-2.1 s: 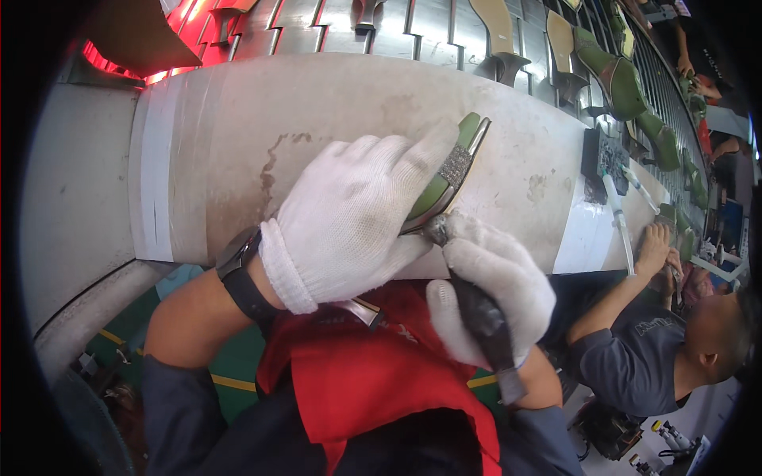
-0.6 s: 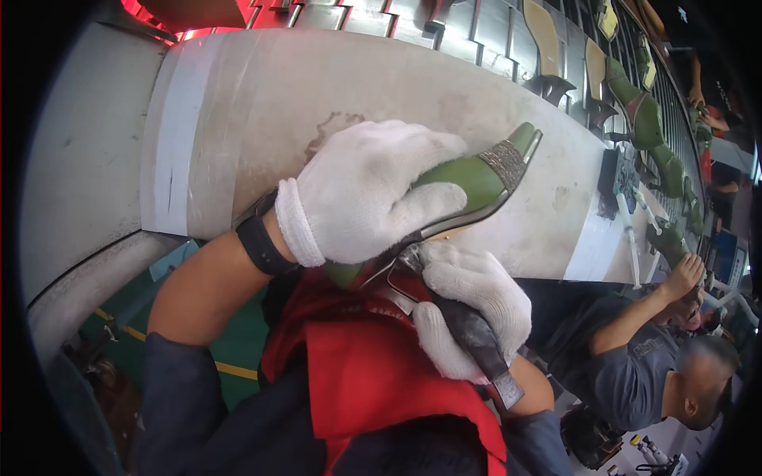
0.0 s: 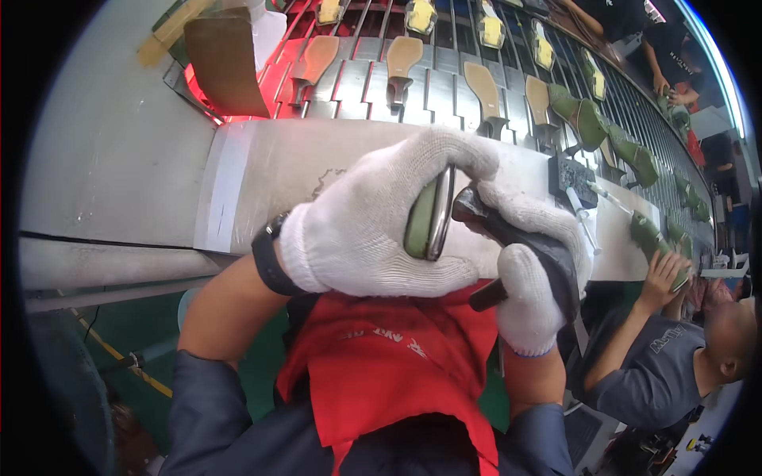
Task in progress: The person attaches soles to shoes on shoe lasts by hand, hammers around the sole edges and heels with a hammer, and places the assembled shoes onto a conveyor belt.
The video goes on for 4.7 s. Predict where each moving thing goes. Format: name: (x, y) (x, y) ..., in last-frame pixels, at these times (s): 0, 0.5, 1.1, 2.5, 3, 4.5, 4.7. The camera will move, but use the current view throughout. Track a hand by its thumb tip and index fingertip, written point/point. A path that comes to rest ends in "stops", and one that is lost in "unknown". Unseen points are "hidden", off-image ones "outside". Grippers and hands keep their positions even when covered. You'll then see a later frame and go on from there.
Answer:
green-lasted heeled shoe with sole: (429, 214) (428, 251) (368, 211) (361, 219) (368, 214) stops
dark cobbler's hammer: (530, 250) (575, 298) (463, 309) (450, 311) (457, 253) (420, 154) (418, 154)
left hand: (460, 265)/(489, 155) (469, 277)/(507, 199) (388, 253)/(392, 226) (386, 258)/(389, 234) (392, 263)/(391, 255) (372, 252)/(368, 152) (375, 242)/(370, 150)
right hand: (503, 250)/(514, 206) (531, 317)/(546, 238) (427, 307)/(430, 282) (423, 324)/(419, 299) (429, 270)/(434, 242) (418, 125)/(407, 146) (415, 118)/(404, 138)

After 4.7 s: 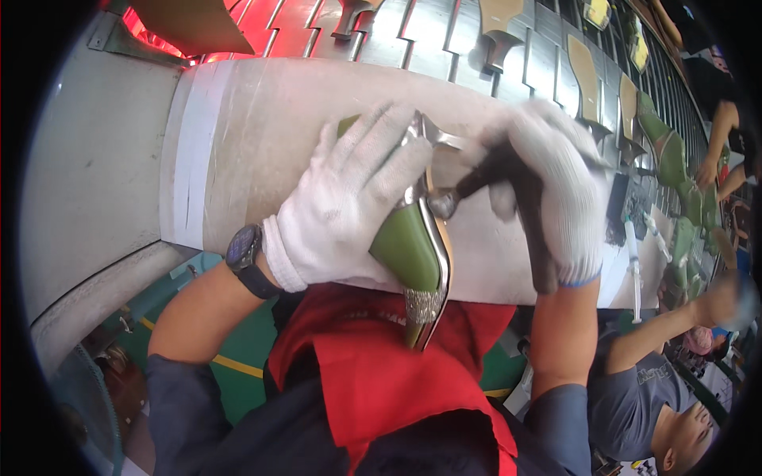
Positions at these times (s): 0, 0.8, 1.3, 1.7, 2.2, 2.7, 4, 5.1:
green-lasted heeled shoe with sole: (407, 226) (403, 216) (410, 209) (417, 210) outside stops
dark cobbler's hammer: (514, 176) (539, 257) (572, 298) (546, 210) (568, 196) stops
tan sole with heel: (627, 109) (627, 109) (627, 109) (627, 109) (627, 109) (627, 101) (662, 46) (496, 166)
shoe upper on green last: (639, 48) (639, 48) (639, 48) (639, 48) (639, 48) (639, 48) (644, 36) (222, 80)
left hand: (409, 249)/(432, 136) (425, 261)/(460, 209) (428, 259)/(469, 207) (431, 199)/(424, 127) (448, 127)/(445, 95) (441, 168)/(447, 134) (427, 181)/(435, 146) (240, 102)/(218, 50)
right hand: (522, 112)/(493, 133) (560, 233)/(528, 217) (614, 297)/(593, 277) (522, 238)/(547, 193) outside (618, 121)/(622, 120) (652, 55)/(667, 62) (485, 156)/(475, 144)

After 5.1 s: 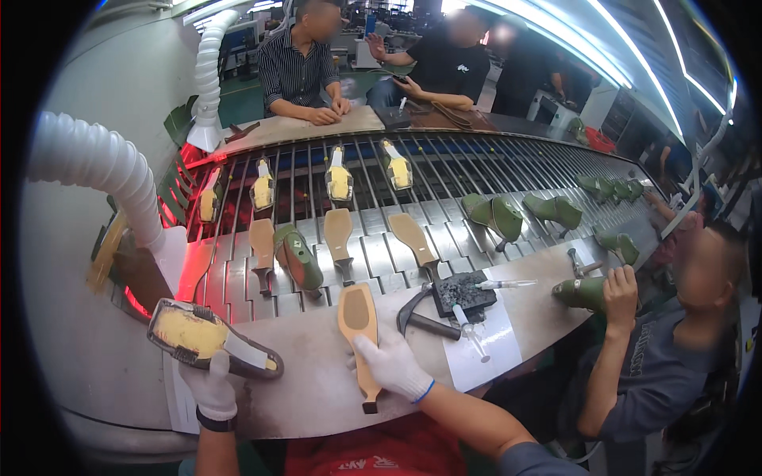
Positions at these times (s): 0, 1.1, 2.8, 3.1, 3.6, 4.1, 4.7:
tan sole with heel: (361, 339) (327, 345) (266, 442) (262, 440) (256, 426) (266, 390) (233, 452)
shoe upper on green last: (212, 339) (244, 369) (241, 424) (237, 420) (258, 420) (266, 394) (237, 426)
left hand: (224, 348)/(205, 324) (205, 346)/(202, 311) (253, 449)/(252, 386) (242, 442)/(253, 384) (195, 372)/(258, 349) (218, 337)/(247, 311) (201, 462)/(210, 408)
right hand: (352, 337)/(351, 334) (363, 381)/(365, 372) (297, 453)/(285, 450) (298, 447)/(281, 437) (286, 430)/(277, 419) (288, 378)/(284, 365) (277, 460)/(282, 453)

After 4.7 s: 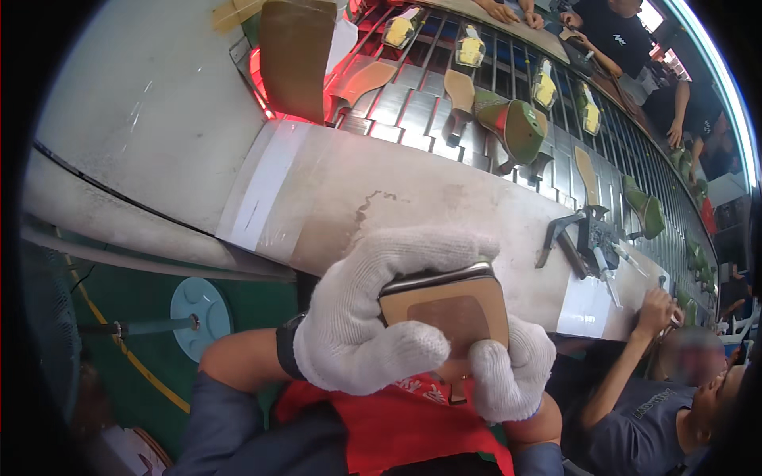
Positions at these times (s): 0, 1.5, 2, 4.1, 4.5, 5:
tan sole with heel: (450, 324) (372, 311) (450, 249) (434, 281) (437, 280) (433, 272)
shoe upper on green last: (435, 280) (396, 269) (413, 257) (409, 273) (410, 275) (406, 270)
left hand: (432, 344)/(455, 241) (340, 226)/(343, 190) (348, 179)/(376, 176) (467, 180)/(470, 186) (466, 181)/(469, 182) (463, 180)/(465, 182)
right hand: (459, 343)/(461, 334) (396, 340)/(422, 314) (522, 295)/(514, 269) (432, 225)/(443, 204) (427, 254)/(442, 242) (417, 279)/(442, 266)

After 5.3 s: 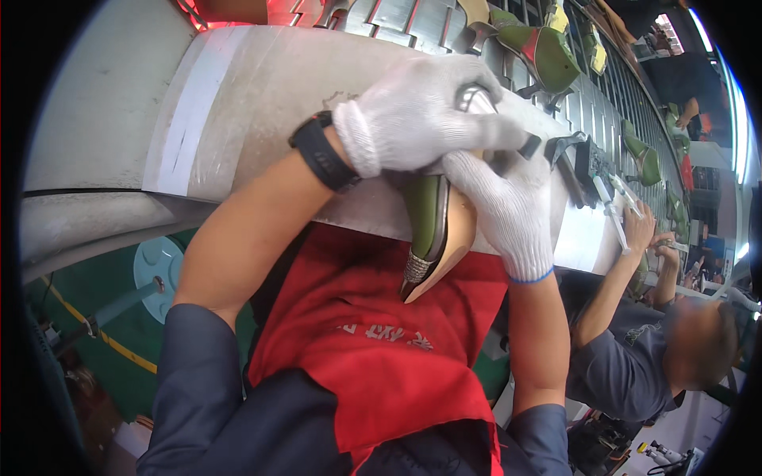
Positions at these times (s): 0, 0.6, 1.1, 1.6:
tan sole with heel: (458, 220) (417, 203) (409, 201) (408, 201)
shoe upper on green last: (426, 202) (410, 160) (414, 153) (413, 153)
left hand: (502, 116)/(491, 96) (365, 234)/(361, 189) (382, 195)/(384, 158) (383, 199)/(389, 178)
right hand: (444, 156)/(459, 138) (454, 198)/(457, 155) (434, 198)/(445, 181) (418, 195)/(437, 181)

